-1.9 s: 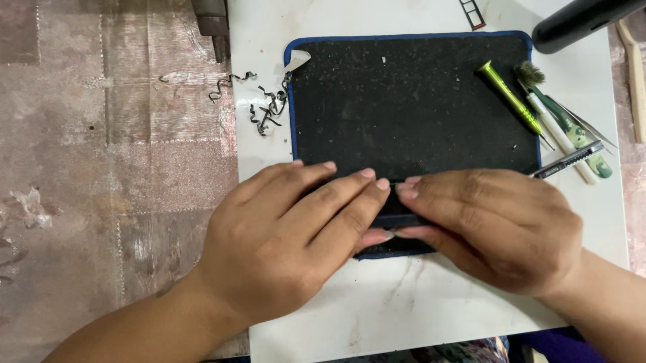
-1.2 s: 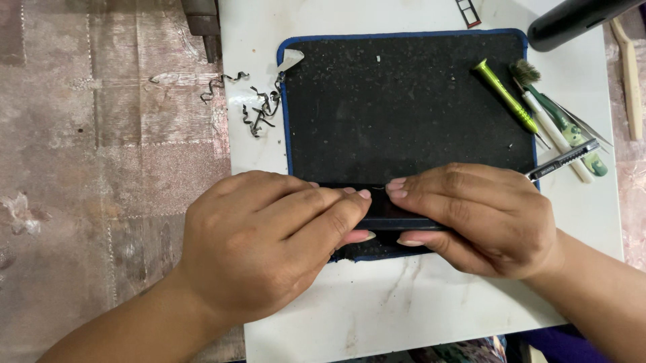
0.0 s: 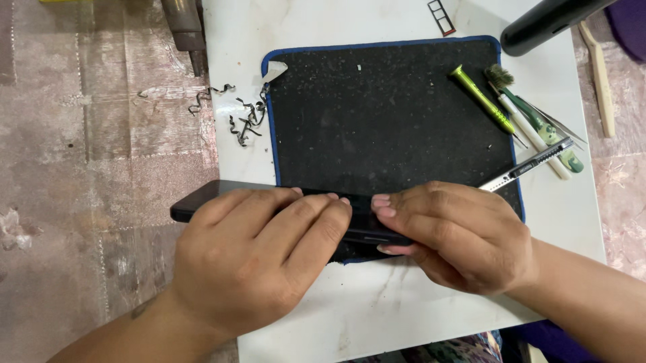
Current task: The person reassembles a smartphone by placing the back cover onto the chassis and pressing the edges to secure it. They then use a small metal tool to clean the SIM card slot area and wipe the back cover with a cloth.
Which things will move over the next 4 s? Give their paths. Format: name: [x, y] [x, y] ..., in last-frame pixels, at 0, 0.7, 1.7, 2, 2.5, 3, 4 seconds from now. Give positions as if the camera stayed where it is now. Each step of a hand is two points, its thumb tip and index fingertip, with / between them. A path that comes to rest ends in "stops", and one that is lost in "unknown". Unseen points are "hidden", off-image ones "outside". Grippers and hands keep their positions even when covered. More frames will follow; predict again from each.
dark blue smartphone: [298, 214] [312, 209] [330, 195] [339, 201] stops
SIM card tray: [441, 17] [441, 17] [441, 17] [441, 17] [434, 15] [455, 20] hidden
left hand: [335, 217]/[340, 203] [358, 244]/[357, 194] [350, 212]/[331, 169] [354, 214]/[345, 177] [352, 219]/[349, 178] [349, 220]/[348, 177] [346, 221]/[348, 181]
right hand: [387, 238]/[395, 214] [385, 220]/[382, 175] [423, 178]/[415, 154] [496, 42]/[499, 28] [434, 18]/[448, 23] [461, 25]/[465, 26] [532, 157]/[504, 139]

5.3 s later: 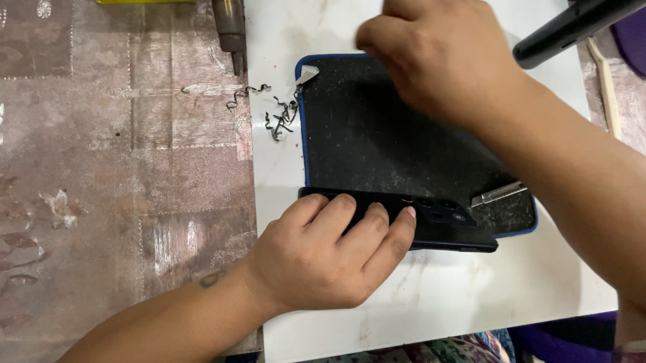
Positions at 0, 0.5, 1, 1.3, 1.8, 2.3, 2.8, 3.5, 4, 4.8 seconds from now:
translucent white plastic pick: [308, 74] [308, 74] [308, 74] [308, 74] [308, 74] [308, 74] [308, 74] [308, 74] [308, 74] [274, 72]
right hand: [376, 52]/[365, 47] [470, 61]/[450, 58] [470, 93]/[452, 81] [391, 74]/[341, 54] [440, 93]/[411, 86] [395, 57]/[350, 43] [372, 64]/[343, 56] [364, 100]/[325, 101] [366, 84]/[340, 75] [288, 71]/[290, 62]

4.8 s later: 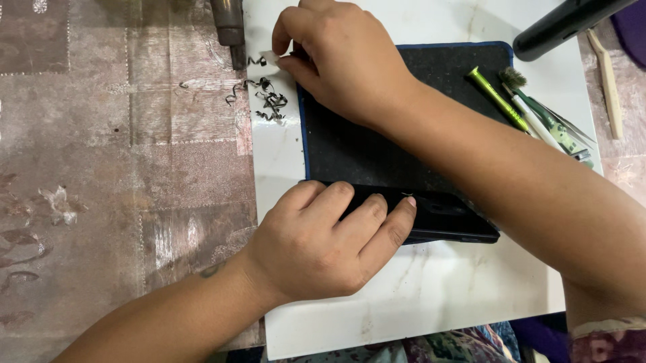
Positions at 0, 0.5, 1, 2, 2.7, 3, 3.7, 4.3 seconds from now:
dark blue smartphone: [398, 213] [397, 212] [392, 209] [387, 206] stops
SIM card tray: hidden hidden [536, 186] [486, 234] [471, 237] [467, 237] [466, 235] hidden
translucent white plastic pick: [271, 61] [280, 83] stops
right hand: [285, 61]/[287, 51] [308, 74]/[284, 51] [550, 164]/[559, 147] [492, 235]/[520, 238] [485, 266]/[490, 246] [473, 252]/[485, 242] [471, 248]/[474, 226] [456, 231]/[468, 235]

